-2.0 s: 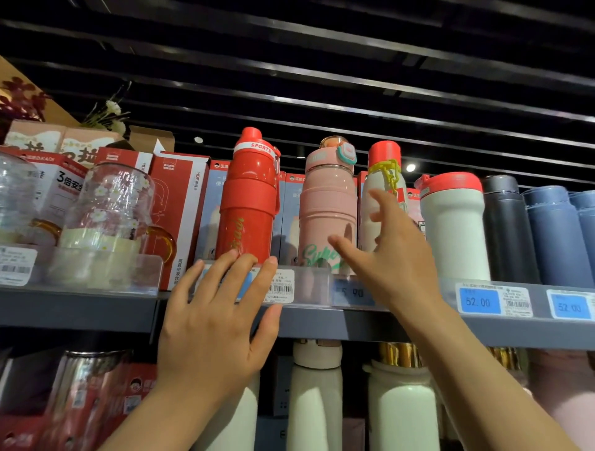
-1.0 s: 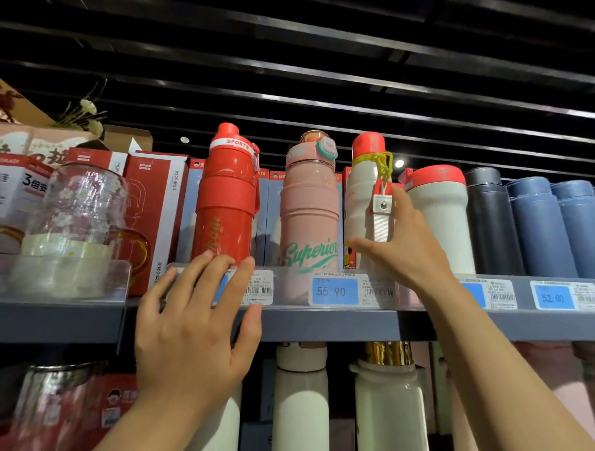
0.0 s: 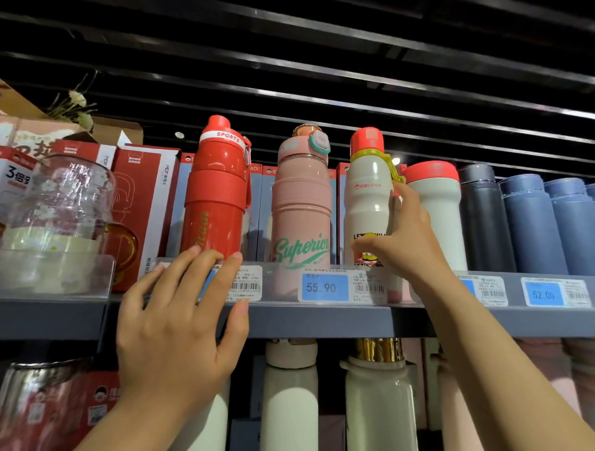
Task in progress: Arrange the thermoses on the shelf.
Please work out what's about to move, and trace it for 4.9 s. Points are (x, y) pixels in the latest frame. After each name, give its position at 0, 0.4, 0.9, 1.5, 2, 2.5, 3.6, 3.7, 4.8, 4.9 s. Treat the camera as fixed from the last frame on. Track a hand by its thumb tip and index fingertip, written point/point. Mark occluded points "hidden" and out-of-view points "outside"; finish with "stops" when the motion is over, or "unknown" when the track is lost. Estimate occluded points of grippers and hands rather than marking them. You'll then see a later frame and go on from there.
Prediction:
white cherry-print tumbler with red lid: (437, 223) (437, 223) (437, 223) (437, 223) (437, 223) (439, 224) (453, 224) (453, 223) (460, 227) (460, 227)
left hand: (234, 290)/(229, 254) (235, 290)/(229, 254) (235, 290)/(231, 254) (234, 291)/(228, 255) (242, 296)/(235, 251) (414, 290)/(388, 250) (413, 304)/(387, 263) stops
right hand: (354, 242)/(389, 184) (342, 238)/(388, 181) (359, 242)/(392, 180) (356, 244)/(383, 191) (398, 226)/(431, 191) (411, 240)/(449, 189) (414, 243)/(466, 184) (421, 241)/(468, 183) (433, 243)/(467, 184) (428, 241)/(464, 186)

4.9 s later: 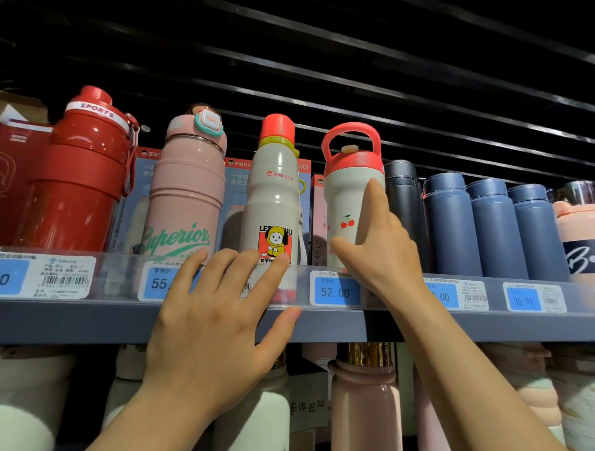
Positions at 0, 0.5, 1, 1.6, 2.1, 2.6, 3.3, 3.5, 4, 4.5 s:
left hand: (283, 302)/(268, 258) (282, 301)/(267, 257) (282, 300)/(265, 258) (283, 303)/(266, 263) (284, 303)/(267, 259) (284, 302)/(265, 262) (282, 297)/(265, 261) (284, 295)/(265, 259) (314, 294)/(292, 258) (416, 300)/(389, 267)
right hand: (330, 236)/(369, 178) (337, 238)/(376, 178) (336, 240)/(377, 178) (322, 243)/(370, 182) (323, 246)/(369, 179) (325, 245)/(368, 182) (323, 249)/(383, 183) (322, 252)/(377, 187) (407, 233)/(434, 196) (387, 248)/(423, 192)

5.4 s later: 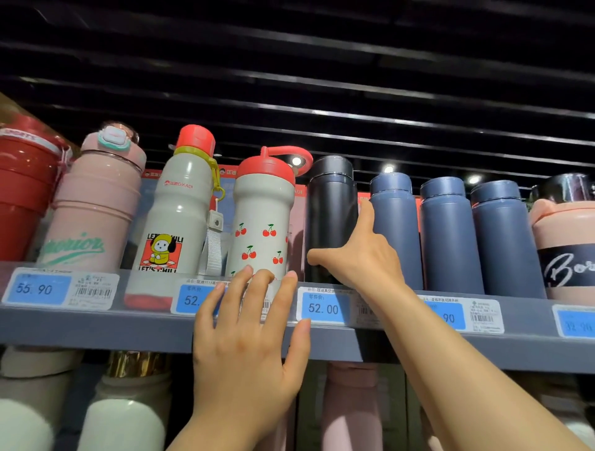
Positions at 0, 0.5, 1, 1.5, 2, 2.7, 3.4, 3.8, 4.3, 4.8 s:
right hand: (310, 254)/(363, 198) (306, 247)/(367, 196) (301, 246)/(364, 195) (302, 250)/(365, 202) (305, 246)/(365, 200) (381, 253)/(413, 217) (378, 263)/(419, 207) (382, 256)/(432, 208) (377, 257)/(431, 213) (377, 259)/(434, 210)

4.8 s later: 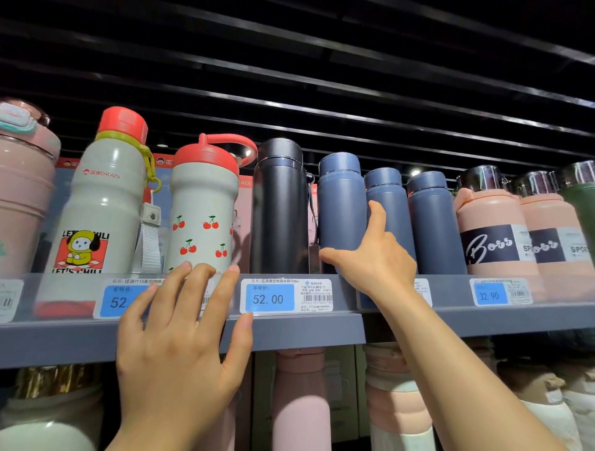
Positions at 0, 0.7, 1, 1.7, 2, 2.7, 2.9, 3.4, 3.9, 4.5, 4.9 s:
blue thermos with strap: (392, 221) (392, 221) (392, 221) (392, 221) (392, 221) (397, 225) (392, 224) (393, 225) (407, 220) stops
left hand: (235, 311)/(220, 270) (235, 314)/(218, 273) (235, 314)/(218, 273) (261, 316)/(239, 272) (391, 302)/(367, 265) (393, 297)/(367, 269) (393, 299)/(369, 269) (396, 295)/(371, 268) (395, 297)/(371, 268) (394, 299)/(368, 270) (395, 301)/(367, 272)
right hand: (323, 247)/(374, 199) (318, 239)/(377, 199) (329, 243)/(372, 201) (350, 253)/(378, 214) (419, 258)/(435, 215) (384, 253)/(403, 203) (380, 254)/(400, 207) (377, 253)/(413, 196) (386, 243)/(427, 195) (391, 243)/(428, 196) (386, 242)/(435, 194)

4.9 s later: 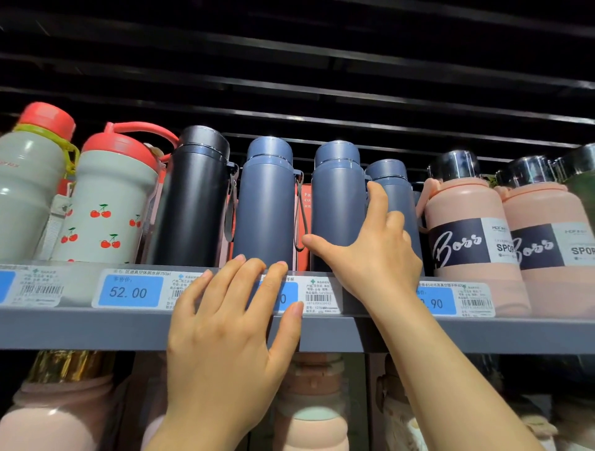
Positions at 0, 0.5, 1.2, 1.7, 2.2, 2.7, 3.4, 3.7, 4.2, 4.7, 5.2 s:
right hand: (306, 236)/(371, 181) (313, 237)/(364, 186) (390, 232)/(423, 199) (380, 247)/(423, 202) (385, 246)/(421, 193) (372, 238)/(430, 190) (375, 239)/(426, 190) (383, 239)/(426, 200) (374, 239)/(429, 199) (378, 239)/(424, 201) (372, 245)/(424, 194)

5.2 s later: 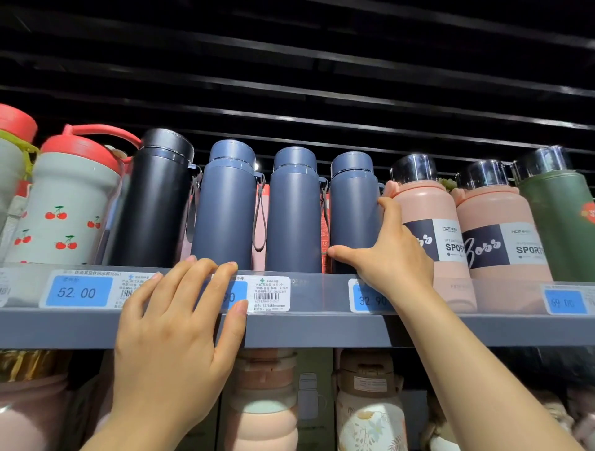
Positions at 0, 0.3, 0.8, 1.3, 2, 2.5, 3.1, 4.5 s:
left hand: (230, 298)/(221, 266) (232, 300)/(221, 268) (236, 295)/(223, 267) outside/(11, 343) unknown
right hand: (328, 246)/(379, 196) (329, 238)/(381, 196) (338, 236)/(364, 206) (79, 336)/(106, 295) unknown

